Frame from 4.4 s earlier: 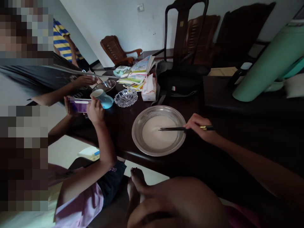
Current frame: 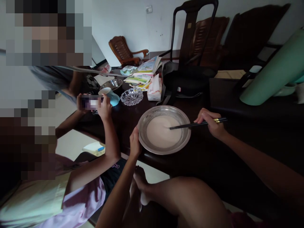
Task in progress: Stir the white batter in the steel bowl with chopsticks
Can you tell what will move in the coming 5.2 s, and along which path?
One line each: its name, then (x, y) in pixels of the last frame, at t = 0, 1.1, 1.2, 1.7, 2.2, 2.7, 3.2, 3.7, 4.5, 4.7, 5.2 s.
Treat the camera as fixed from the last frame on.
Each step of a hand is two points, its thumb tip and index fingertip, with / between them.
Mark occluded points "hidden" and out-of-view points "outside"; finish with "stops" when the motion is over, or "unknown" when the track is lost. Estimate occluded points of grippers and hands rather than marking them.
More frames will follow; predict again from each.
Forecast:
pair of black chopsticks with gold bands: (198, 124) (198, 126) (187, 130) (190, 123) (190, 131) (189, 125) (188, 131) (189, 124) (194, 128) (189, 125) (194, 129)
right hand: (197, 116)/(194, 126) (197, 116)/(194, 127) (193, 120)/(191, 129) (192, 120)/(190, 127) (194, 119)/(192, 129) (192, 120)/(190, 128) (192, 121)/(190, 130) (192, 121)/(190, 128) (194, 119)/(192, 129) (192, 121)/(190, 128) (195, 118)/(193, 129)

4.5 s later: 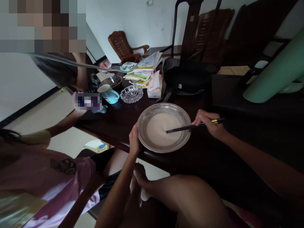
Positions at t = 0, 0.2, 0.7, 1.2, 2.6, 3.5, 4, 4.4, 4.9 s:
pair of black chopsticks with gold bands: (195, 126) (190, 122) (195, 127) (186, 122) (172, 111) (177, 112) (168, 116) (170, 116) (179, 107)
right hand: (195, 116)/(193, 127) (192, 118)/(190, 126) (196, 116)/(193, 127) (190, 119)/(189, 125) (167, 99)/(170, 96) (166, 98)/(171, 111) (164, 104)/(168, 115) (165, 105)/(171, 116) (169, 97)/(174, 109)

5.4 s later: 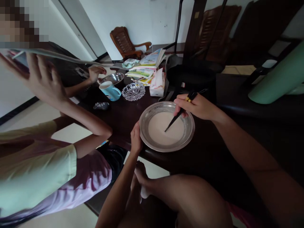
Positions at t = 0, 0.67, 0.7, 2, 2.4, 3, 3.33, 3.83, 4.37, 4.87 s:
pair of black chopsticks with gold bands: (180, 113) (179, 106) (182, 105) (194, 113) (196, 117) (192, 120) (191, 119) (191, 124) (194, 119) (194, 123)
left hand: (138, 123)/(144, 120) (137, 123)/(144, 120) (137, 123)/(144, 120) (137, 123)/(143, 119) (138, 123)/(143, 120) (135, 120)/(143, 118) (134, 120)/(142, 119) (133, 121)/(141, 119) stops
right hand: (171, 101)/(176, 112) (174, 96)/(177, 106) (174, 96)/(178, 106) (196, 100)/(192, 112) (202, 101)/(196, 114) (202, 111)/(194, 120) (202, 112)/(194, 121) (202, 112)/(194, 123) (202, 112)/(195, 121) (204, 110)/(196, 122)

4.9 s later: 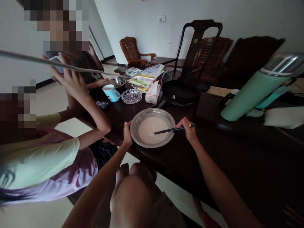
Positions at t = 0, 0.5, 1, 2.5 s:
pair of black chopsticks with gold bands: (175, 129) (169, 130) (166, 127) (177, 130)
left hand: (125, 122)/(135, 121) (126, 121)/(136, 121) (126, 122)/(136, 122) (133, 118)/(139, 118)
right hand: (182, 120)/(177, 129) (176, 123)/(172, 130) (171, 124)/(168, 128) (185, 120)/(180, 128)

